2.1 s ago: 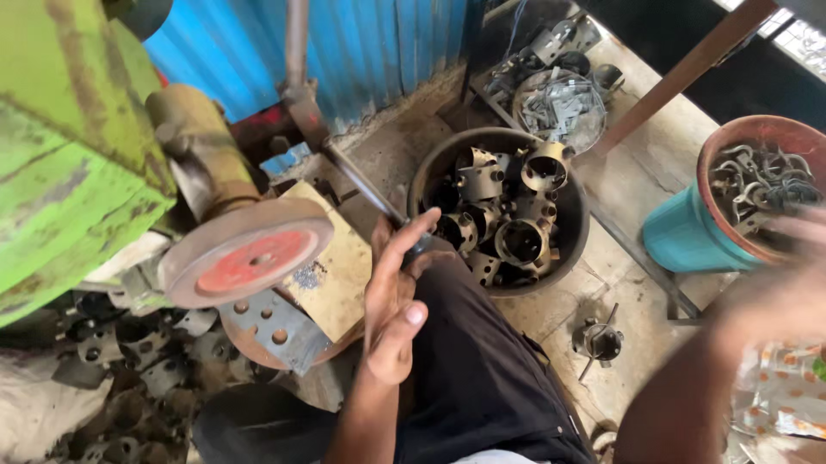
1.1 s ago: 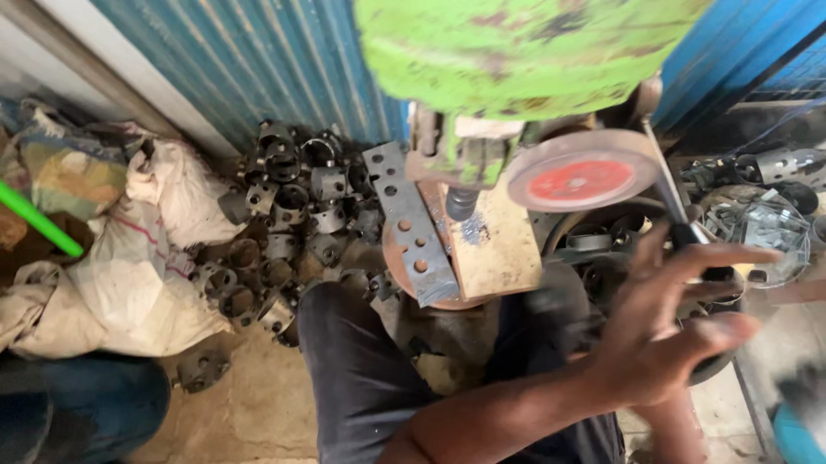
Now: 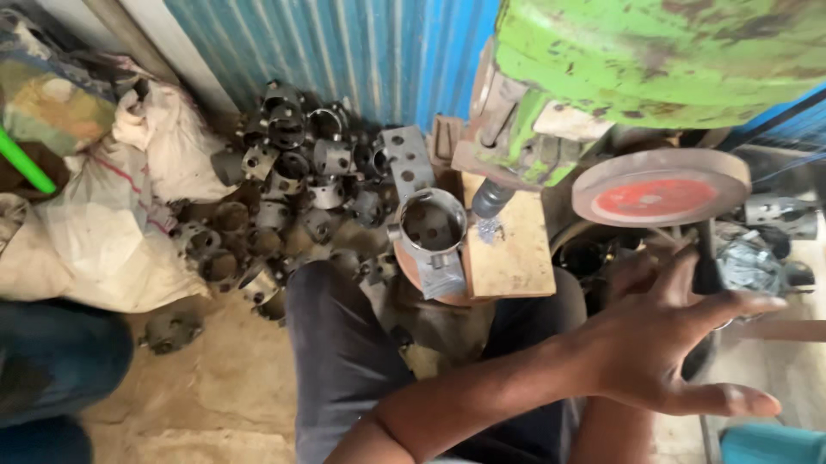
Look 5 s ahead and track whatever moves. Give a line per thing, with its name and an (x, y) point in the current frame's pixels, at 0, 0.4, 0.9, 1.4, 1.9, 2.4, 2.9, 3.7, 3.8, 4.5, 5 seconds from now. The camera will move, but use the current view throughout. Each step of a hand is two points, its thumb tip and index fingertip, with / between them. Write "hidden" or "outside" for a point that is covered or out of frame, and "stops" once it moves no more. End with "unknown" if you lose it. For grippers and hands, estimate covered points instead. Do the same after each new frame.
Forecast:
drill press feed handle with black grips: (706, 238) (728, 236) (721, 228) (715, 235) (713, 240) (675, 128) (690, 137) (661, 152) (660, 146) (642, 154) (646, 154)
left hand: (753, 425)/(757, 309) (636, 422)/(662, 348) (455, 253)/(432, 182) (453, 256)/(432, 186) (451, 255)/(430, 186) (456, 251)/(432, 180) (453, 253)/(430, 184) (441, 260)/(430, 192) stops
right hand: (646, 268)/(641, 252) (769, 240)/(716, 187) (736, 171)/(682, 121) (691, 178)/(675, 123) (697, 190)/(673, 144) (669, 186)/(664, 167) (654, 206)/(639, 204) (629, 225)/(624, 179) (628, 220)/(628, 171) (618, 222)/(609, 213) (620, 213)/(607, 209)

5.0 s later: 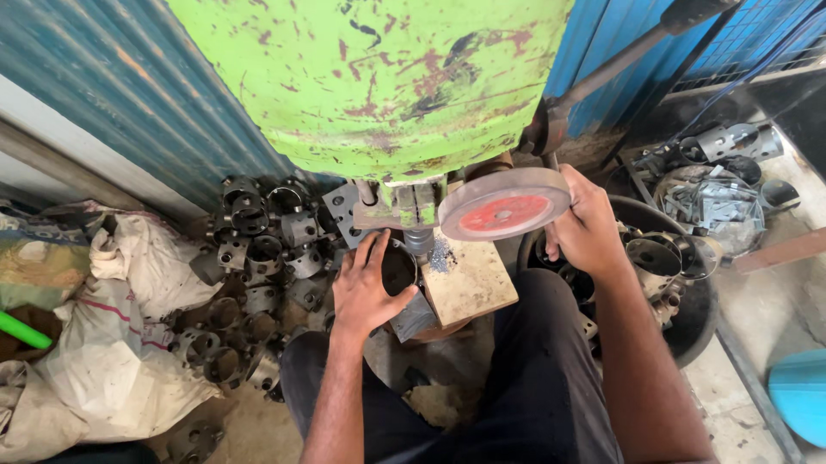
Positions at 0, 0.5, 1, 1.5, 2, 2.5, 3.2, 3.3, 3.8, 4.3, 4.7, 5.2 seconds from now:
metal cylindrical collar with bosses: (390, 268) (394, 265) (394, 265) (393, 259) (396, 257) (398, 267) (397, 252) stops
drill press feed handle with black grips: (551, 139) (562, 128) (573, 133) (570, 128) (570, 123) (577, 121) (581, 112) (582, 113) (577, 122) (581, 126) stops
left hand: (411, 293)/(383, 232) (415, 286)/(386, 228) (415, 286)/(387, 230) (414, 284)/(389, 227) (416, 280)/(388, 223) (422, 295)/(379, 227) (421, 276)/(378, 221) stops
right hand: (551, 198)/(537, 198) (556, 195)/(538, 178) (567, 197)/(548, 192) (556, 189)/(539, 192) (595, 173)/(584, 136) (601, 161)/(589, 130) (579, 153)/(564, 147) (581, 158)/(564, 151) (560, 174)/(547, 145) (576, 182)/(561, 153) (576, 181)/(559, 179) (604, 179)/(578, 169)

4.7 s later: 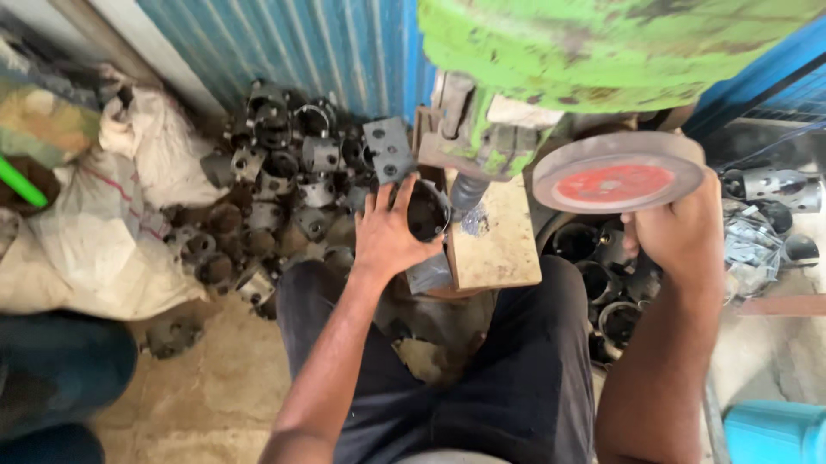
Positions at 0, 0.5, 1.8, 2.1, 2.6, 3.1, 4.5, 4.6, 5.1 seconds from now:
metal cylindrical collar with bosses: (421, 211) (421, 212) (412, 217) (413, 214) (411, 213) (402, 217) (420, 206) (419, 206) (412, 220)
drill press feed handle with black grips: (674, 122) (676, 121) (640, 118) (637, 118) (631, 117) (605, 122) (651, 102) (659, 100) (694, 131)
left hand: (438, 243)/(412, 175) (439, 242)/(412, 173) (427, 246)/(418, 178) (422, 244)/(422, 181) (422, 245)/(422, 184) (414, 241)/(413, 181) (427, 240)/(431, 170) (425, 241)/(431, 171) (434, 251)/(432, 179)
right hand: (643, 183)/(625, 177) (675, 189)/(649, 172) (618, 201)/(635, 139) (608, 197)/(622, 138) (602, 195)/(619, 145) (587, 180)/(597, 141) (622, 174)/(616, 147) (667, 176)/(675, 138) outside/(799, 82)

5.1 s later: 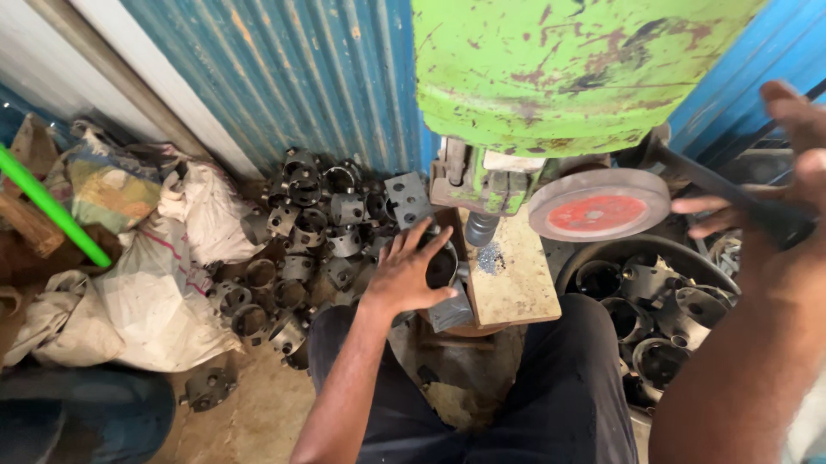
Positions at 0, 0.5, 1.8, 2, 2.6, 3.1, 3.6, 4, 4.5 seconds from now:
metal cylindrical collar with bosses: (432, 264) (438, 249) (444, 251) (443, 251) stops
drill press feed handle with black grips: (684, 165) (689, 176) (653, 240) (653, 250) (658, 155) stops
left hand: (455, 294)/(449, 225) (458, 273)/(448, 221) (467, 272)/(455, 222) (465, 274)/(452, 222) (453, 286)/(449, 229) stops
right hand: (822, 179)/(775, 115) (794, 218)/(741, 186) (657, 251)/(653, 208) (663, 239)/(663, 212) (630, 235)/(608, 236) (632, 233)/(612, 244) (632, 233)/(612, 241) (630, 232)/(613, 242) (641, 218)/(624, 212)

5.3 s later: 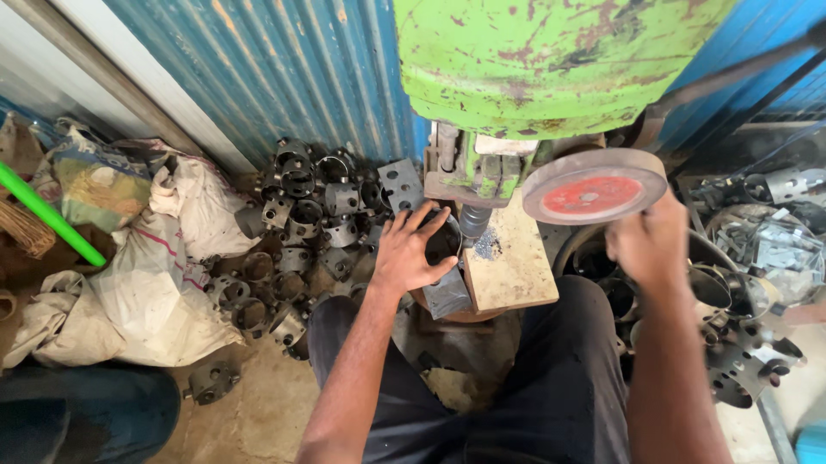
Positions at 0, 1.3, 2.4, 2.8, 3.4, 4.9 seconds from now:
drill press feed handle with black grips: (649, 126) (669, 129) (669, 131) (665, 132) (663, 133) (667, 124)
right hand: (624, 190)/(605, 184) (669, 171)/(648, 115) (668, 198)/(645, 145) (643, 191)/(632, 198) (667, 206)/(641, 187) (641, 183)/(623, 197)

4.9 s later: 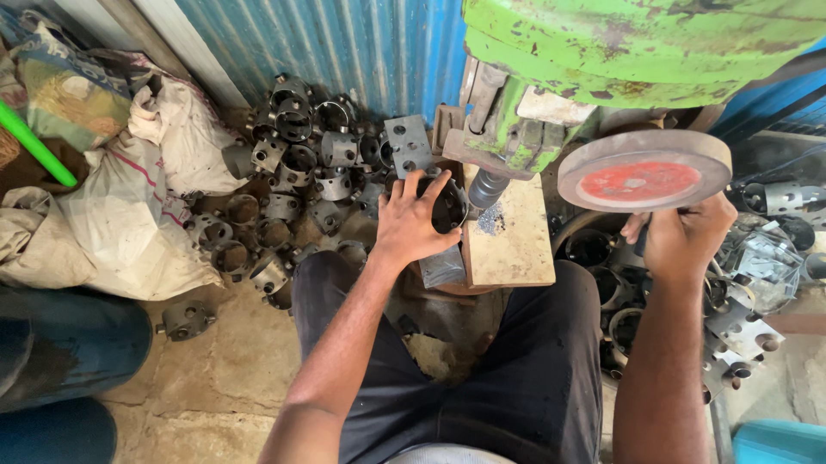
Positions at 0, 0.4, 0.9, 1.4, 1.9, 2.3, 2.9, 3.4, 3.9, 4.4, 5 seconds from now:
metal cylindrical collar with bosses: (440, 206) (440, 206) (438, 208) (438, 204) (437, 205) (441, 204) (287, 204) hidden hidden hidden hidden
metal cylindrical collar with bosses: hidden hidden hidden hidden hidden hidden hidden hidden (684, 311) (682, 278) (422, 268)
drill press feed handle with black grips: (703, 120) (703, 123) (698, 131) (695, 118) (691, 121) (698, 134) (710, 160) (687, 167) (670, 163) (681, 154) (706, 164)
left hand: (454, 235)/(445, 171) (457, 237)/(448, 173) (456, 236)/(443, 175) (453, 237)/(444, 173) (452, 235)/(443, 171) (457, 235)/(443, 161) (297, 199)/(251, 181) (641, 323)/(630, 220) (653, 350)/(675, 273) (707, 354)/(727, 285) (756, 324)/(770, 261)
right hand: (662, 178)/(640, 190) (671, 189)/(650, 195) (650, 193)/(641, 191) (644, 184)/(634, 184) (642, 175)/(633, 167) (703, 222)/(700, 201) (812, 203)/(762, 205) (745, 273)/(722, 233) (677, 300)/(721, 294) (643, 278)/(670, 284) (439, 277)/(436, 250)

